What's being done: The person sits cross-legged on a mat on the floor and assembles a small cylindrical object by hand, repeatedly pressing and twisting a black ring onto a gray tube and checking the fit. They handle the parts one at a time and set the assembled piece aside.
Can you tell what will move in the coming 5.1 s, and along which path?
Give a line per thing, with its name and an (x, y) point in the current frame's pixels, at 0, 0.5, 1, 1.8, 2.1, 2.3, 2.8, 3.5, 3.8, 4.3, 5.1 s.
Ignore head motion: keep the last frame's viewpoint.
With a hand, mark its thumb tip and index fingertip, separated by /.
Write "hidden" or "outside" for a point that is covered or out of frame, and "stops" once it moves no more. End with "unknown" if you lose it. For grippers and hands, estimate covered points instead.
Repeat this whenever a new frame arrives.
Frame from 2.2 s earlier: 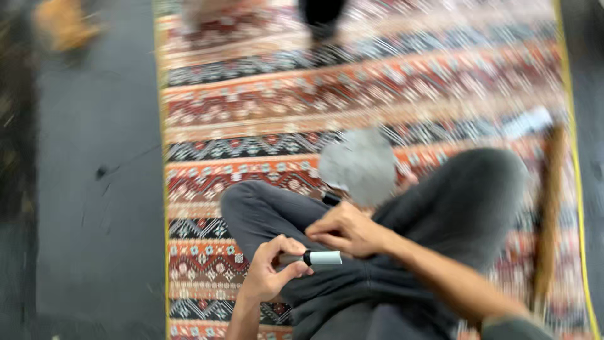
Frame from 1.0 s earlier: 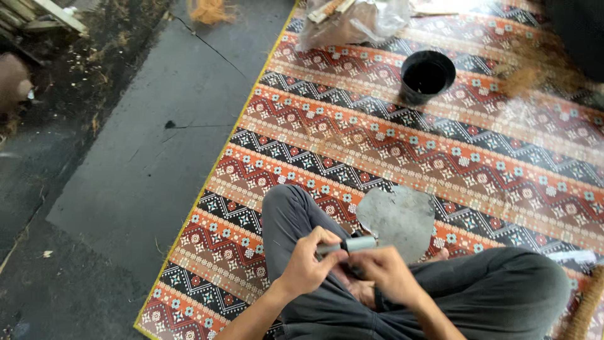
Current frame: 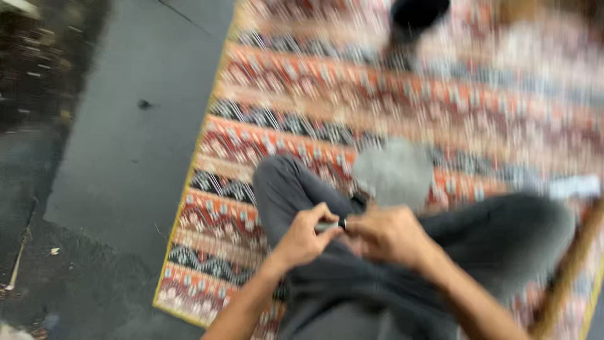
gray tube with black band: (338, 225) (334, 253) (317, 240) (315, 252) (339, 206) (341, 197) (339, 205) (291, 243) (260, 266) (257, 324) outside
scissors with black and orange handles: hidden hidden (528, 327) (528, 327) hidden hidden hidden hidden hidden (403, 272) (354, 238)
left hand: (339, 231)/(330, 223) (333, 260)/(327, 247) (317, 247)/(309, 241) (315, 259)/(318, 243) (337, 220)/(336, 202) (339, 208)/(338, 190) (336, 214)/(334, 195) (294, 252)/(287, 228) (260, 254)/(262, 239) (246, 310)/(259, 294) outside/(269, 329)
right hand: (354, 243)/(353, 232) (343, 246)/(336, 240) (327, 264)/(321, 259) (341, 264)/(339, 250) (525, 274)/(537, 262) (496, 304)/(509, 298) (496, 310)/(511, 311) (496, 318)/(502, 315) (510, 316)/(521, 311) (429, 277)/(391, 283) (363, 232)/(347, 250)

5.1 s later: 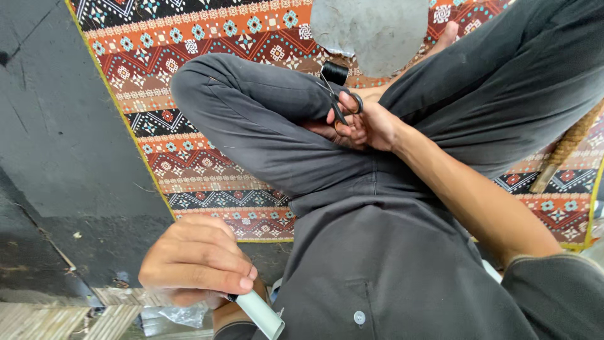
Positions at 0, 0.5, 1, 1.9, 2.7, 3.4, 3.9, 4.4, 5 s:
gray tube with black band: (253, 308) (242, 326) (224, 166) outside outside outside outside outside outside
black thread spool: (334, 73) (334, 73) (334, 73) (334, 73) outside hidden hidden hidden hidden
scissors with black and orange handles: (340, 102) (336, 101) (394, 109) (572, 131) stops
left hand: (229, 299)/(244, 278) (190, 320)/(235, 298) (50, 320)/(75, 315) outside outside outside outside outside outside
right hand: (346, 93)/(333, 121) (332, 104)/(327, 117) unknown

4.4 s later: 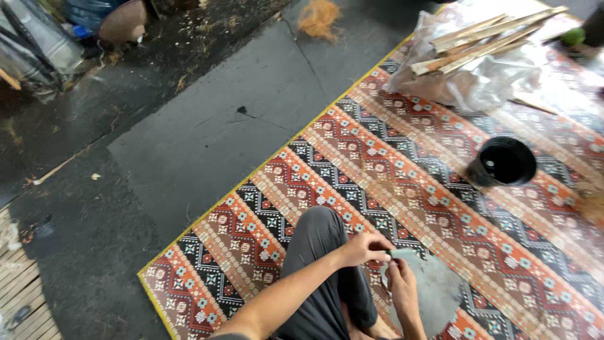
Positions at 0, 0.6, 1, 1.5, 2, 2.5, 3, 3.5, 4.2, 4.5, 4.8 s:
gray tube with black band: (394, 254) (406, 255) (377, 255) (380, 258) (376, 252) (375, 300) (363, 248) (353, 282) (356, 288) (359, 285) (367, 294)
left hand: (387, 259)/(392, 252) (399, 262)/(400, 255) (378, 264)/(378, 257) (378, 263)/(376, 255) (371, 259)/(370, 250) (375, 312)/(375, 303) (358, 247)/(360, 251) (358, 285)/(360, 278) (359, 293)/(359, 286) (359, 289)/(367, 279) (373, 302)/(373, 287)
right hand: (390, 258)/(385, 257) (402, 262)/(398, 254) (389, 274)/(387, 270) (385, 278)/(382, 268) (378, 281)/(375, 275) (388, 287)/(383, 284) (367, 280)/(367, 274) (367, 287)/(368, 283) (368, 289)/(367, 284) (370, 288)/(369, 282) (378, 286)/(377, 280)

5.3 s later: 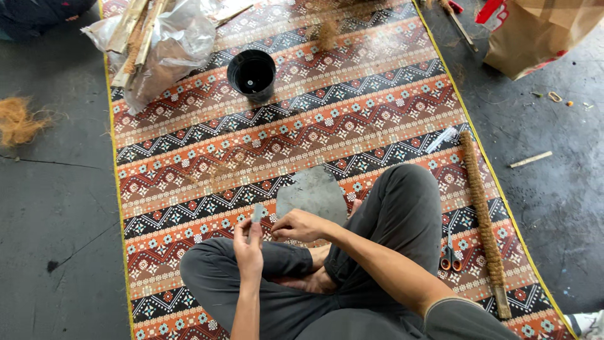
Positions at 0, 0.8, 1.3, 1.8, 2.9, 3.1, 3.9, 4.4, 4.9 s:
gray tube with black band: (255, 218) (263, 242) (277, 245) (270, 221) (280, 220) (287, 229) (313, 228) (296, 217) (204, 236)
left hand: (255, 225)/(256, 221) (268, 238)/(265, 237) (273, 244)/(271, 230) (268, 228)/(264, 224) (283, 229)/(274, 217) (290, 239)/(280, 228) (315, 240)/(309, 229) (294, 226)/(291, 218) (208, 240)/(201, 232)
right hand: (277, 235)/(273, 234) (276, 238)/(275, 235) (276, 229)/(275, 233) (279, 230)/(275, 228) (297, 227)/(297, 227) (298, 233)/(297, 232) (271, 283)/(261, 279) (306, 212)/(301, 204) (296, 228)/(308, 196)

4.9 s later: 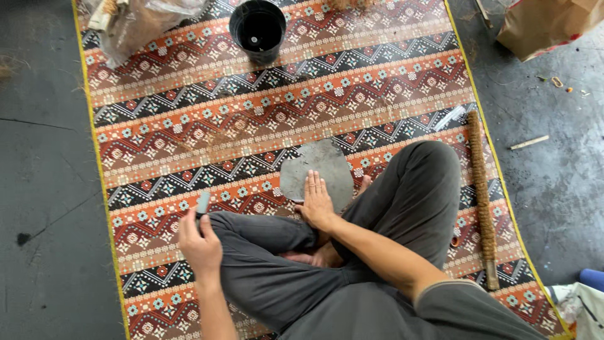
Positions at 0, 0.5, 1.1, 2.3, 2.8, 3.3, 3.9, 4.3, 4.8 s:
gray tube with black band: (201, 210) (204, 211) (204, 215) (215, 202) (214, 199) (215, 195) (207, 181) (208, 183) (208, 186)
left hand: (205, 214)/(197, 205) (207, 216)/(198, 209) (208, 217)/(198, 211) (216, 207)/(208, 199) (217, 203)/(208, 197) (218, 201)/(208, 195) (210, 187)/(200, 181) (209, 190)/(200, 182) (210, 192)/(202, 185)
right hand: (293, 203)/(307, 171) (257, 132)/(252, 112) (170, 137)/(161, 116) unknown

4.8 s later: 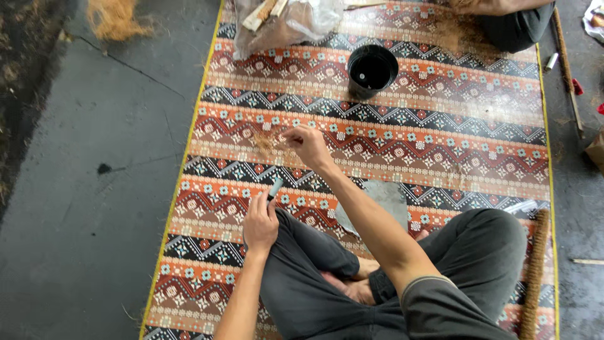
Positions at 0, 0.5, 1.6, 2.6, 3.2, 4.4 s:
gray tube with black band: (273, 193) (273, 194) (273, 189) (262, 190) (257, 198) (287, 208)
left hand: (273, 199)/(267, 189) (272, 200)/(268, 191) (273, 197)/(267, 186) (262, 197)/(257, 188) (259, 204)/(251, 195) (289, 215)/(283, 205)
right hand: (287, 139)/(281, 133) (293, 137)/(291, 139) (294, 149)/(301, 150) (355, 177)/(354, 171) (363, 177)/(358, 172) (352, 183)/(350, 178)

